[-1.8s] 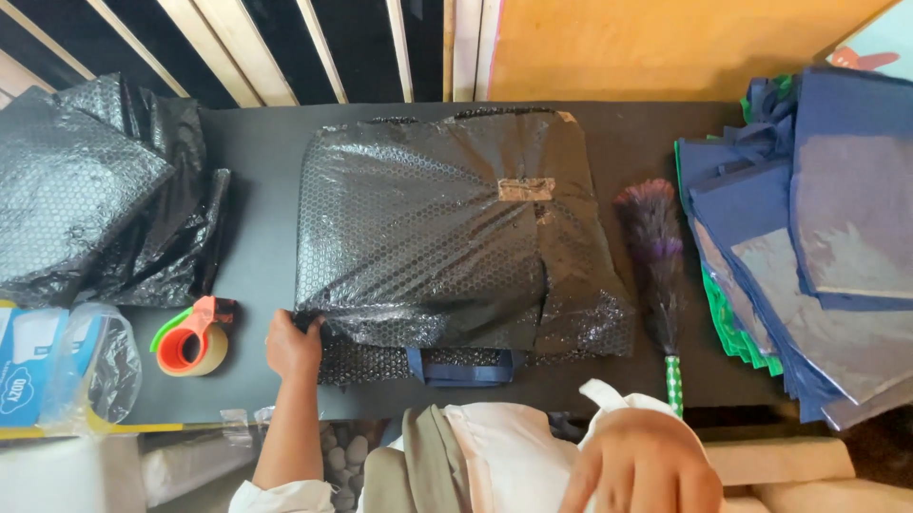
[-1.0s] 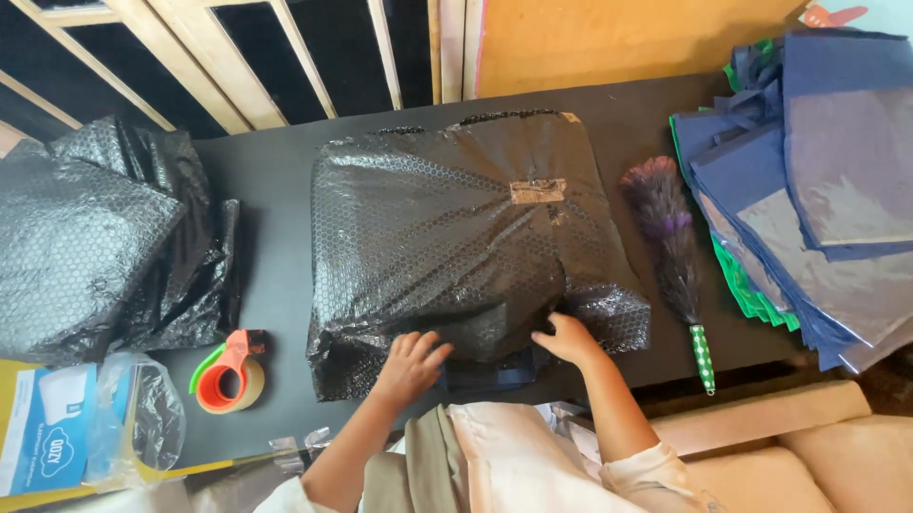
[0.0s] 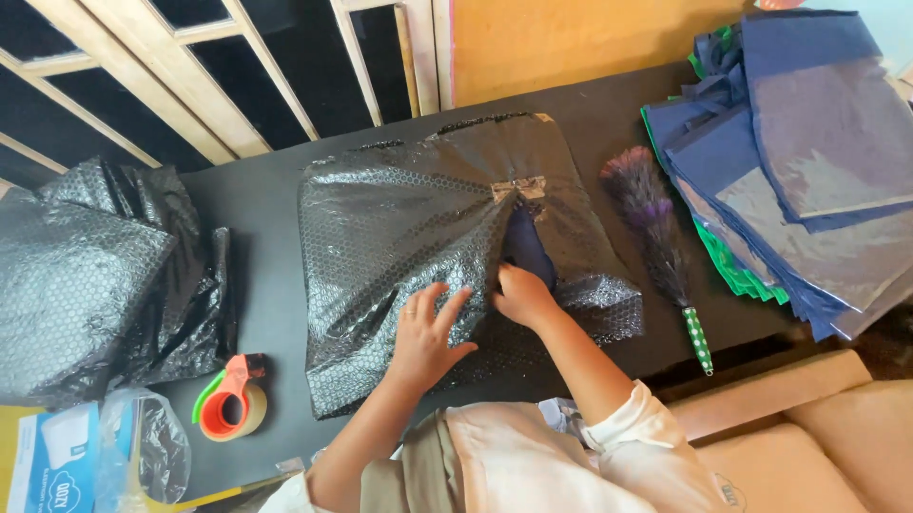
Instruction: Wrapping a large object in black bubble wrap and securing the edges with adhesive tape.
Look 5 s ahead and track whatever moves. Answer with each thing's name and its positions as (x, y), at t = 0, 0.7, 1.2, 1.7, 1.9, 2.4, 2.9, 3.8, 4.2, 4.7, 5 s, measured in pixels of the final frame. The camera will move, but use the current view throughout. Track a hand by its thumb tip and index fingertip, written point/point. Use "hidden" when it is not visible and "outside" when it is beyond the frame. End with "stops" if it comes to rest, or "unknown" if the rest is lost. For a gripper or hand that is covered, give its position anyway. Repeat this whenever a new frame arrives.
left hand: (470, 347)/(465, 290) (499, 344)/(493, 339) (484, 334)/(491, 329) (513, 344)/(513, 337) (511, 353)/(512, 344) (489, 344)/(491, 313) (455, 351)/(456, 336) (453, 393)/(439, 325) (435, 371)/(435, 326) (430, 331)/(432, 322) (471, 313)/(468, 301)
right hand: (489, 292)/(487, 276) (517, 274)/(505, 271) (554, 306)/(576, 299) (558, 299)/(565, 295) (551, 315)/(552, 306) (542, 330)/(536, 325) (515, 330)/(508, 314) (511, 358)/(503, 354) (509, 307)/(508, 306) (508, 298)/(509, 297) (511, 297)/(512, 294)

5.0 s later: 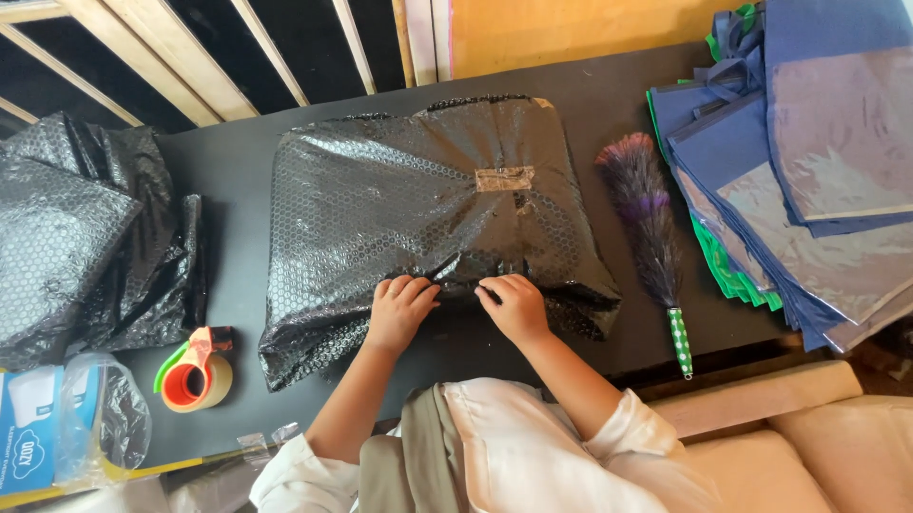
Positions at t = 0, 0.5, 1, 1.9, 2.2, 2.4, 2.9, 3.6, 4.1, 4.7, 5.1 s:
black bubble-wrapped package: (431, 225) (432, 227) (429, 228) (426, 228) (426, 229) (427, 229) (426, 229) (426, 229) (421, 226) (415, 219) (412, 215)
left hand: (439, 300)/(437, 288) (434, 306)/(436, 298) (432, 303)/(435, 297) (437, 301)/(437, 297) (439, 302)/(436, 298) (439, 302)/(436, 299) (437, 302)/(433, 297) (439, 294)/(432, 286) (425, 301)/(428, 277) (200, 481)/(187, 489) (242, 461)/(245, 465)
right hand: (482, 286)/(482, 283) (536, 277)/(535, 272) (508, 308)/(530, 284) (528, 294)/(521, 289) (532, 284)/(518, 277) (514, 304)/(513, 284) (518, 298)/(517, 294) (461, 344)/(443, 329) (448, 319)/(437, 288) (447, 329)/(432, 289) (446, 332)/(433, 289)

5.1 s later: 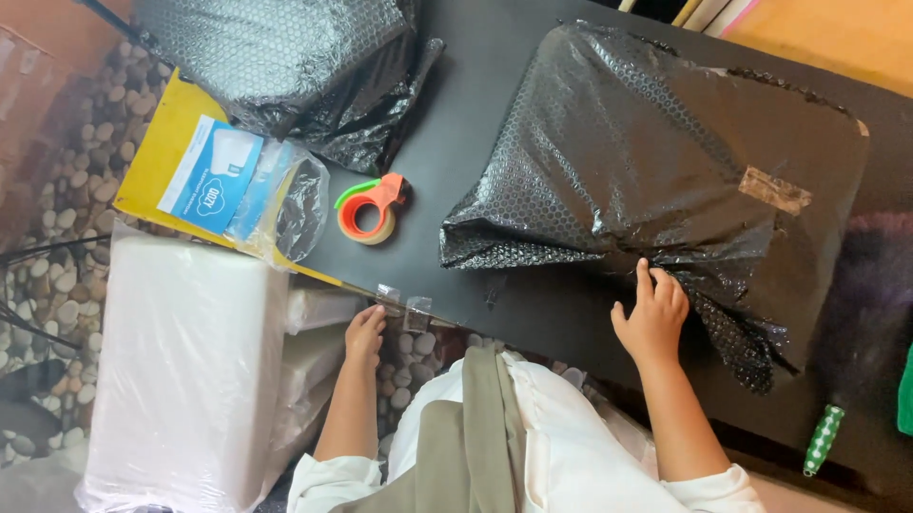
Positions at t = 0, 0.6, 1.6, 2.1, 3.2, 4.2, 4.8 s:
black bubble-wrapped package: (668, 182) (670, 183) (679, 192) (679, 189) (684, 192) (686, 194) (691, 189)
strip of clear adhesive tape: (388, 299) (385, 316) (659, 269) (650, 268) (656, 269) (663, 257) (670, 265)
left hand: (384, 308)/(377, 310) (373, 325)/(371, 325) (640, 293)/(640, 274) (631, 289)/(631, 271) (642, 271)/(641, 267) (659, 265)/(664, 246) (488, 221)/(475, 194)
right hand: (622, 307)/(642, 264) (624, 308)/(641, 263) (657, 280)/(666, 272) (654, 274)/(664, 276) (662, 279)/(675, 282) (645, 274)/(672, 249) (817, 354)/(877, 362)

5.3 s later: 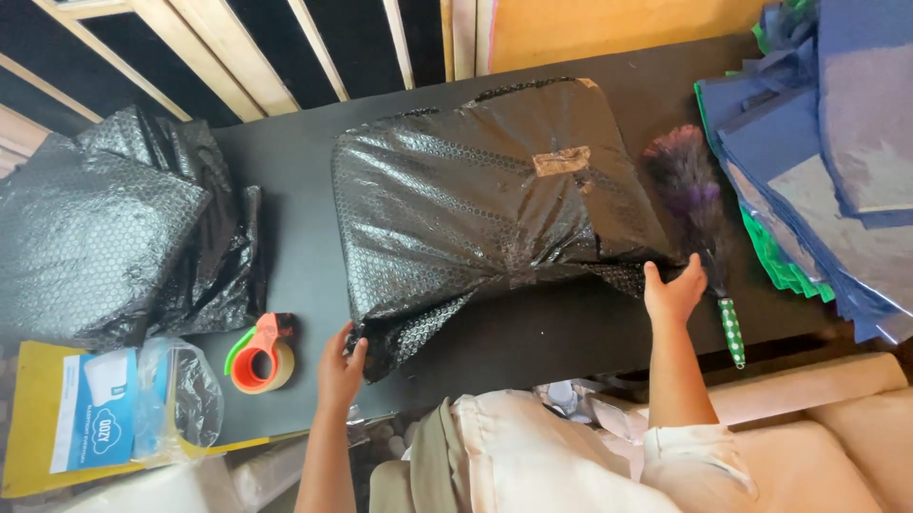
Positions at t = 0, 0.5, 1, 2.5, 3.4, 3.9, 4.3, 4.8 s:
black bubble-wrapped package: (494, 207) (484, 207) (475, 207) (481, 201) (482, 205) (476, 208) stops
strip of clear adhesive tape: (354, 418) (354, 418) (354, 418) (354, 418) (354, 418) (354, 418) (345, 424) (338, 438)
left hand: (362, 340)/(350, 323) (363, 360)/(347, 346) (384, 364)/(370, 337) (365, 322)/(356, 305) (349, 332)/(331, 308) (307, 447)/(299, 450) (334, 439)/(331, 439) (323, 446)/(323, 444)
right hand: (647, 265)/(694, 256) (419, 355)/(388, 329) (409, 360)/(404, 359) (365, 319)/(367, 308) (407, 324)/(369, 314) (406, 333)/(363, 317) stops

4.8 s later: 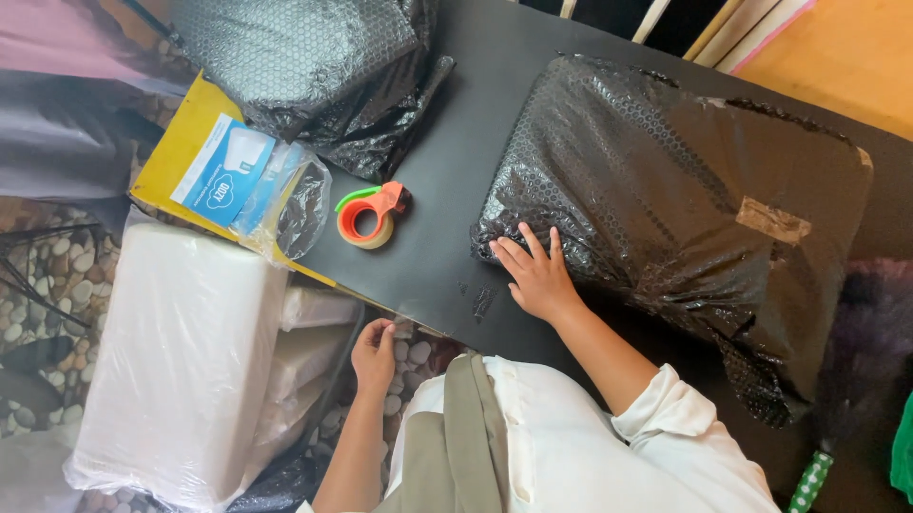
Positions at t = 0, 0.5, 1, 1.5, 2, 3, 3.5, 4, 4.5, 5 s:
black bubble-wrapped package: (673, 214) (679, 211) (677, 217) (676, 217) (677, 214) (704, 220) (678, 215) stops
strip of clear adhesive tape: (402, 328) (489, 262) (498, 244) (494, 239) (494, 240) (550, 229) stops
left hand: (391, 327)/(391, 325) (477, 262)/(475, 258) (492, 243)/(485, 236) (488, 243)/(462, 232) (486, 240)/(469, 246) (498, 265)/(482, 222) (584, 296)/(620, 257) (656, 350)/(694, 315) (657, 348)/(666, 346) (665, 340)/(707, 330)
right hand: (517, 284)/(493, 244) (529, 281)/(518, 223) (513, 275)/(515, 221) (509, 274)/(514, 221) (506, 278)/(494, 250) (670, 304)/(724, 285) (793, 363)/(799, 358) (706, 358)/(722, 331) (667, 360)/(689, 330) (701, 427)/(776, 404)

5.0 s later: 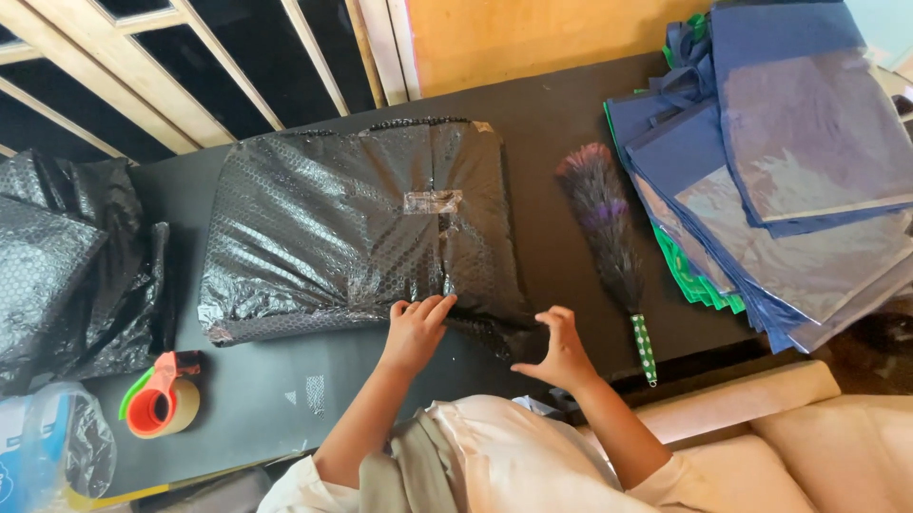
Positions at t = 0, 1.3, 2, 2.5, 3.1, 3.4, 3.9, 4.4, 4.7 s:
left hand: (443, 325)/(454, 298) (457, 330)/(462, 327) (442, 346)/(448, 326) (450, 334)/(450, 330) (450, 309)/(447, 295) (448, 303)/(443, 290) (476, 334)/(474, 301) (478, 335)/(474, 298) (464, 314)/(443, 275)
right hand: (515, 371)/(539, 315) (472, 363)/(466, 330) (484, 342)/(471, 326) (478, 329)/(469, 323) (479, 307)/(481, 306) (479, 304)/(492, 291) (484, 301)/(495, 293) (497, 323)/(485, 305) (494, 329)/(488, 307)

